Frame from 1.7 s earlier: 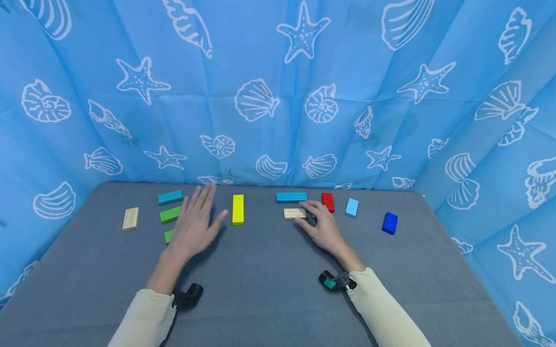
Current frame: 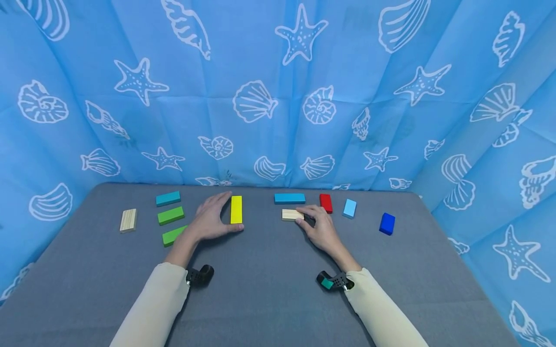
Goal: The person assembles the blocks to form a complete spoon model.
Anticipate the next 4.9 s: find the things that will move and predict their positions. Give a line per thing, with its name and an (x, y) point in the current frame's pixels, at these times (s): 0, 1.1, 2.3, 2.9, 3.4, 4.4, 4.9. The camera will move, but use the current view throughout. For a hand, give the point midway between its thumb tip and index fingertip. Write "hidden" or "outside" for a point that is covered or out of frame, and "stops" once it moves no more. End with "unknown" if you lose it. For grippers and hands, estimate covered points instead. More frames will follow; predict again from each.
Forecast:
long yellow block: (236, 210) (237, 211) (271, 245) (274, 252) stops
left hand: (242, 209) (243, 211) (279, 245) (282, 251) (282, 248) (278, 250) (278, 250)

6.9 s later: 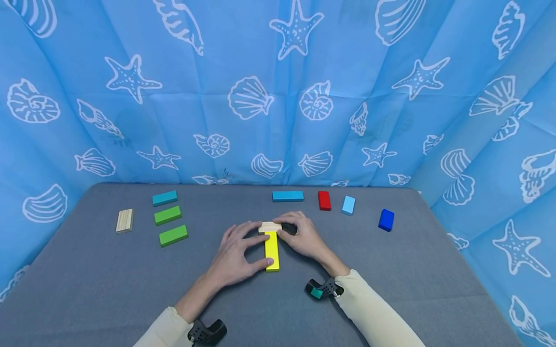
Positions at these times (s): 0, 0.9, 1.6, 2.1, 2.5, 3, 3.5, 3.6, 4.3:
right hand: (280, 227) (280, 227) (290, 218) (315, 203) (340, 204) (375, 207) (394, 212) (394, 213) (391, 217)

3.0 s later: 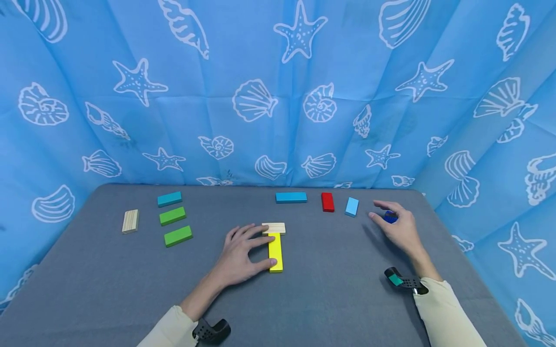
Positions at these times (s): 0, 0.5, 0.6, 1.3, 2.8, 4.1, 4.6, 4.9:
dark blue block: (390, 219) (390, 219) (390, 219) (390, 221) (370, 217) (299, 256) (294, 271) (288, 281)
right hand: (378, 208) (397, 214) (398, 214) (395, 219) (375, 217) (301, 255) (296, 268) (290, 278)

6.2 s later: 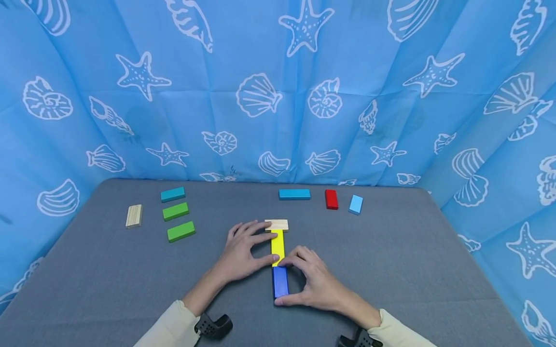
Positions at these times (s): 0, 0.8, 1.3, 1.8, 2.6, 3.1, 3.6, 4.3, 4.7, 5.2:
right hand: (281, 283) (280, 286) (282, 283) (300, 254) (354, 209) (367, 202) (364, 201) stops

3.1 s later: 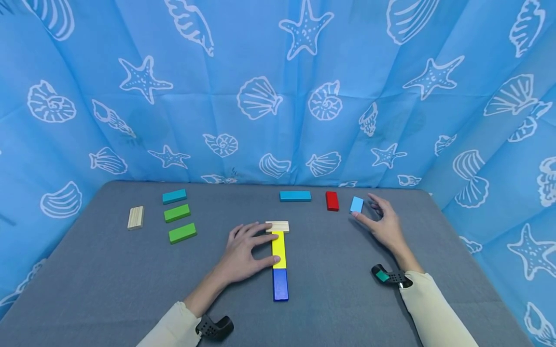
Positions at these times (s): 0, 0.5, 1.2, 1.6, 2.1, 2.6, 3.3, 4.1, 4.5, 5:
light blue block: (357, 205) (357, 205) (357, 206) (356, 206) (356, 206) (357, 206) (357, 207) (359, 199) (344, 200) (330, 215)
right hand: (368, 204) (364, 202) (363, 206) (362, 206) (363, 206) (362, 206) (363, 207) (364, 199) (349, 199) (334, 215)

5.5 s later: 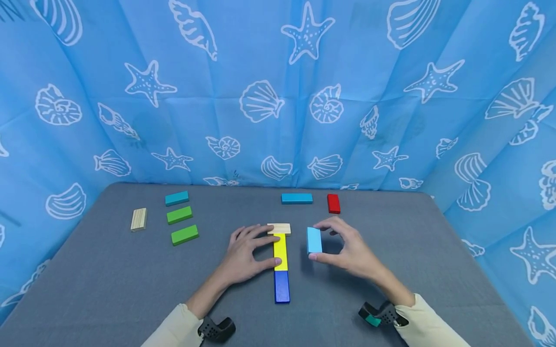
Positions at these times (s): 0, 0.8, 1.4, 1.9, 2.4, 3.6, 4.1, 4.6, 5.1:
light blue block: (314, 241) (294, 284) (285, 310) (285, 315) (284, 317) stops
right hand: (318, 241) (294, 282) (284, 307) (284, 313) (282, 316) (282, 321) (291, 294) (307, 247) (307, 210)

